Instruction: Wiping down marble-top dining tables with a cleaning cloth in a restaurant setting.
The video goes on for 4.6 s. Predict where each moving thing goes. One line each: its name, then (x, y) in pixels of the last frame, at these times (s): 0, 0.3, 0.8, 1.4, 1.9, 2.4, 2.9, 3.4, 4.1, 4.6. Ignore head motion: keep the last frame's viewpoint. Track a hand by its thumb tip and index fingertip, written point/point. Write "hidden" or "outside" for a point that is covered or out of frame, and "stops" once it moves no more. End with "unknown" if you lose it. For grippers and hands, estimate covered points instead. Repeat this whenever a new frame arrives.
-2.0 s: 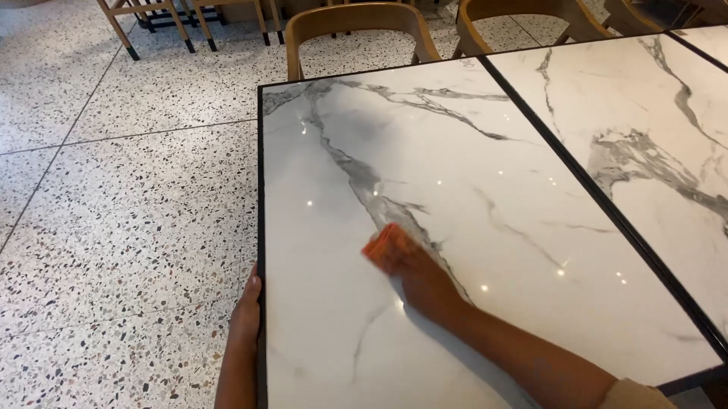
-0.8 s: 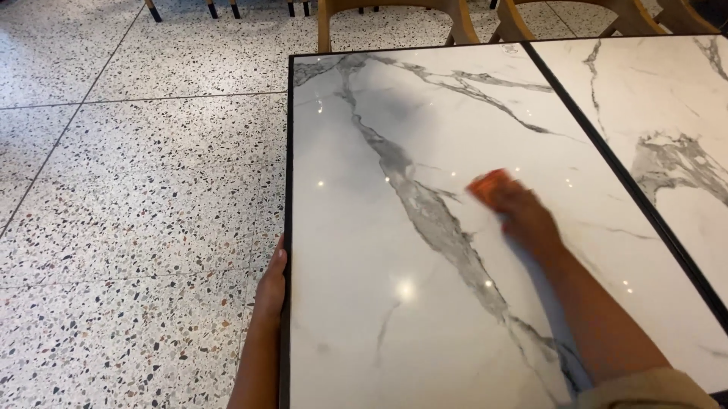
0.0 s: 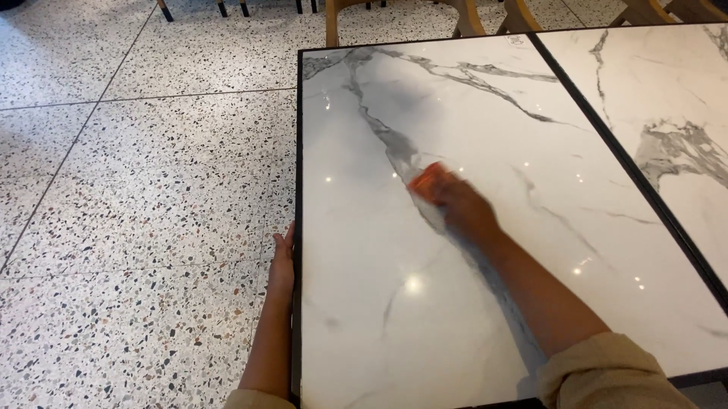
orange cleaning cloth: (430, 183) (406, 177) (401, 210) (312, 285) (479, 178) (357, 234) (409, 191) (372, 275) (351, 346) (376, 282)
left hand: (273, 233)/(294, 221) (277, 251)/(290, 238) (293, 265)/(310, 265) (271, 278)/(300, 282) (280, 279)/(291, 281) (266, 269)/(293, 269) (293, 225)/(291, 220) (269, 227)/(292, 223) stops
right hand: (422, 216)/(407, 198) (404, 170)/(402, 175) (397, 213)/(387, 211) (338, 306)/(308, 293) (484, 209)/(476, 191) (354, 241)/(348, 253) (414, 216)/(405, 203) (382, 284)/(363, 265) (369, 358)/(342, 352) (378, 303)/(368, 286)

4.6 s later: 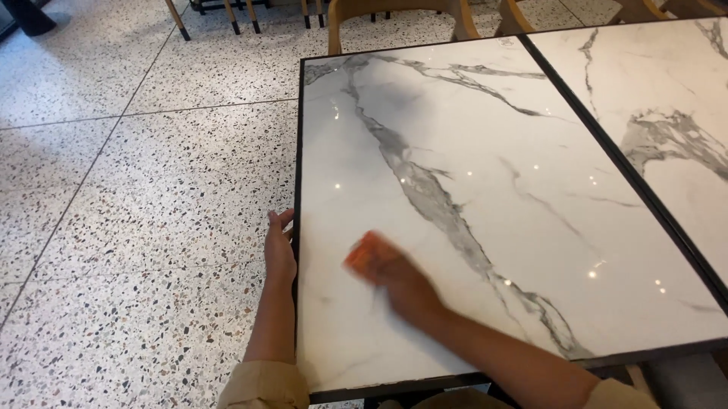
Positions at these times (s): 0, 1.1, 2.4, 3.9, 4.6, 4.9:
orange cleaning cloth: (369, 256) (434, 350) (394, 224) (403, 206) (533, 159) (548, 151)
left hand: (270, 212)/(296, 209) (285, 217)/(290, 218) (307, 228)/(286, 239) (311, 228)/(288, 238) (317, 226)/(291, 237) (317, 225)/(296, 237)
right hand: (370, 274)/(361, 259) (468, 363)/(433, 358) (424, 237)/(411, 225) (422, 214)/(409, 214) (536, 176)/(526, 173) (546, 164)/(535, 167)

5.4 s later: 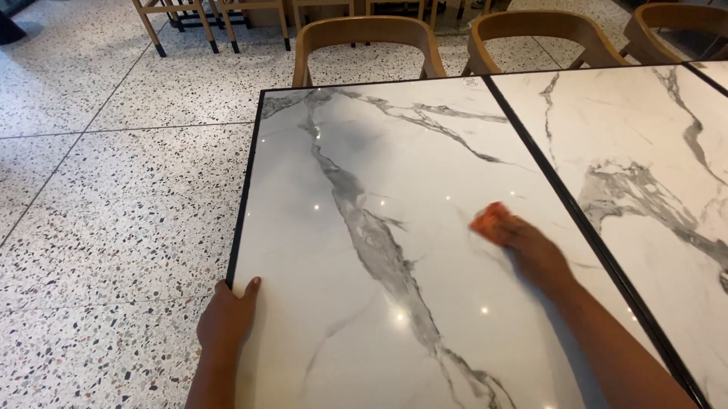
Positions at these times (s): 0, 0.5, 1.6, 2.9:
orange cleaning cloth: (491, 223) (517, 227) (543, 245) (575, 256)
right hand: (510, 247)/(492, 228) (529, 250)/(506, 239) (569, 277)/(542, 250) (593, 300)/(571, 264)

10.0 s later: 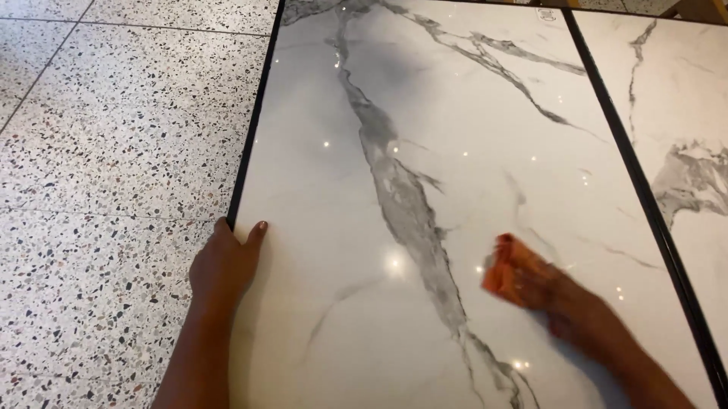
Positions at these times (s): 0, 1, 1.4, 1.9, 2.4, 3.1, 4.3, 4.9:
orange cleaning cloth: (513, 270) (611, 190) (633, 163) (621, 163) (616, 163) (600, 165) (537, 214) (537, 160)
right hand: (549, 301)/(522, 272) (594, 212)/(601, 185) (602, 168)/(634, 156) (599, 175)/(611, 156) (597, 177)/(603, 161) (592, 184)/(591, 174) (567, 245)/(546, 215) (549, 186)/(541, 156)

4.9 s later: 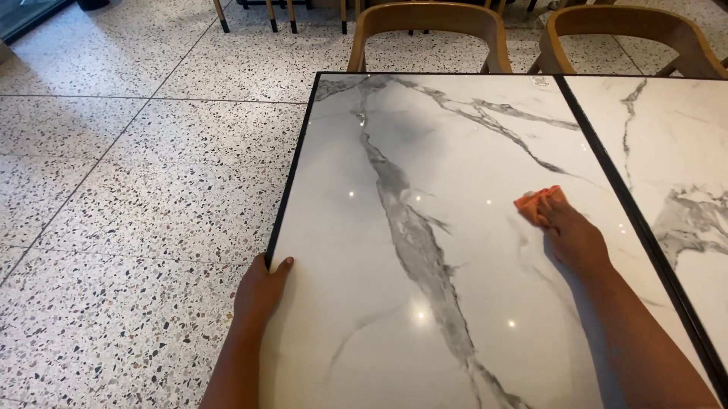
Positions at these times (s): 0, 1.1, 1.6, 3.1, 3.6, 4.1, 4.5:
orange cleaning cloth: (538, 204) (523, 239) (607, 222) (535, 235) (605, 204) (554, 208) (604, 226)
right hand: (552, 228)/(542, 201) (545, 268)/(531, 237) (622, 246)/(610, 220) (561, 265)/(543, 234) (614, 228)/(604, 209) (565, 239)/(556, 210) (613, 250)/(599, 224)

